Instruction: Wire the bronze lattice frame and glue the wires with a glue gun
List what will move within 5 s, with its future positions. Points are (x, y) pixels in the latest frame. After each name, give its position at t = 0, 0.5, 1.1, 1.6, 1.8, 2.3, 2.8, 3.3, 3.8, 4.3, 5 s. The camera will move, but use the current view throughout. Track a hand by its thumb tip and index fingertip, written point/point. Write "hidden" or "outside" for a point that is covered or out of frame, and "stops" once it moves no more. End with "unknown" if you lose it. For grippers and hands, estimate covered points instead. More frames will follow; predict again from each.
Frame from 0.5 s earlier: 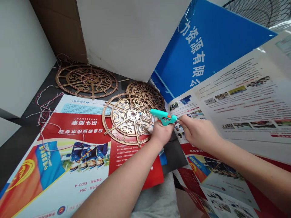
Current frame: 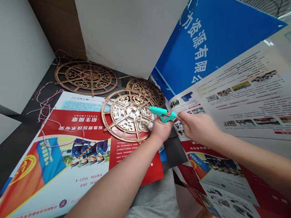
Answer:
right hand: (183, 121)/(182, 121) (179, 119)/(180, 121) (177, 117)/(183, 123) (176, 117)/(182, 123) (177, 117)/(182, 123) (176, 116)/(181, 122) (176, 116)/(181, 122) (177, 117)/(183, 123) (176, 117)/(181, 122) (179, 118)/(184, 123) (182, 116)/(189, 121)

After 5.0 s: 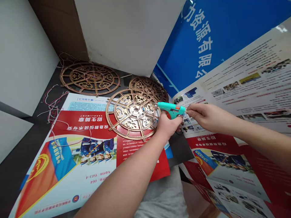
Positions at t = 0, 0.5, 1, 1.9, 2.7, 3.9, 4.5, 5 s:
teal glue gun: (172, 109) (174, 106) (173, 105) (171, 112) (172, 110) (164, 110) stops
thin wooden stick: (187, 111) (190, 108) (189, 108) (188, 114) (187, 112) (179, 110) (180, 108) (178, 110)
left hand: (185, 115)/(177, 111) (187, 113)/(177, 111) (188, 113)/(181, 117) (187, 116)/(180, 110) (183, 113)/(180, 118) (176, 114)/(173, 118) (176, 112)/(174, 118) unknown
right hand: (187, 112)/(194, 117) (189, 109)/(193, 115) (188, 109)/(193, 116) (188, 115)/(195, 121) (185, 115)/(191, 120) (182, 113)/(182, 116) stops

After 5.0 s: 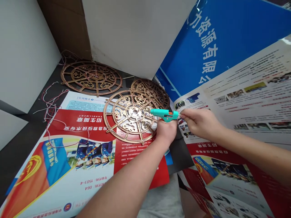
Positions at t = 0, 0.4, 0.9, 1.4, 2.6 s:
thin wooden stick: (181, 115) (183, 117) (184, 118) (181, 117) (183, 124)
right hand: (184, 117)/(184, 120) (179, 117)/(185, 123) (181, 120)/(190, 124) (180, 117)/(188, 123) (185, 128)/(184, 132)

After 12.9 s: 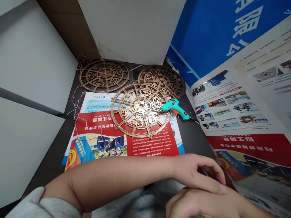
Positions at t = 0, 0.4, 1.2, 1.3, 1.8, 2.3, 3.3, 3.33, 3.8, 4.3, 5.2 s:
teal glue gun: (174, 107) (174, 107) (174, 107) (174, 107) (174, 105) (183, 99) (181, 89) stops
round bronze lattice frame: (141, 108) (141, 108) (141, 108) (141, 108) (141, 108) (141, 108) (141, 108) (141, 108) (144, 106) (144, 109) (131, 127)
thin wooden stick: (195, 121) (195, 121) (195, 121) (195, 121) (195, 121) (195, 121) (195, 121) (195, 121) hidden hidden (190, 114)
left hand: (240, 202)/(224, 186) (231, 195)/(224, 186) (221, 176)/(209, 181) (232, 191)/(209, 187) (240, 213)/(210, 194) (241, 213)/(209, 193) (228, 202)/(208, 193) (227, 201)/(208, 192) outside/(200, 215) unknown

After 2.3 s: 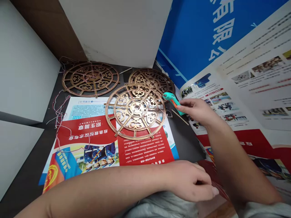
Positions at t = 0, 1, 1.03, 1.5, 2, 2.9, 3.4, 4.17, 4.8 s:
teal glue gun: (173, 101) (171, 92) stops
round bronze lattice frame: (135, 110) (135, 110) (135, 110) (137, 110) (139, 117) (128, 140) (122, 99) (131, 72) (141, 77)
thin wooden stick: (181, 117) (181, 117) (181, 117) hidden hidden (183, 118) (183, 119) (172, 89) (153, 105)
left hand: (233, 212)/(203, 194) (220, 201)/(202, 194) (220, 201)/(202, 193) outside/(197, 217) unknown
right hand: (176, 107)/(176, 106) (171, 96)/(175, 97) (172, 96)/(175, 97) (161, 115)/(167, 120) (162, 114)/(166, 122) (184, 121)/(183, 121) (189, 115)/(178, 116) (169, 92)/(177, 83) (154, 107)/(156, 105)

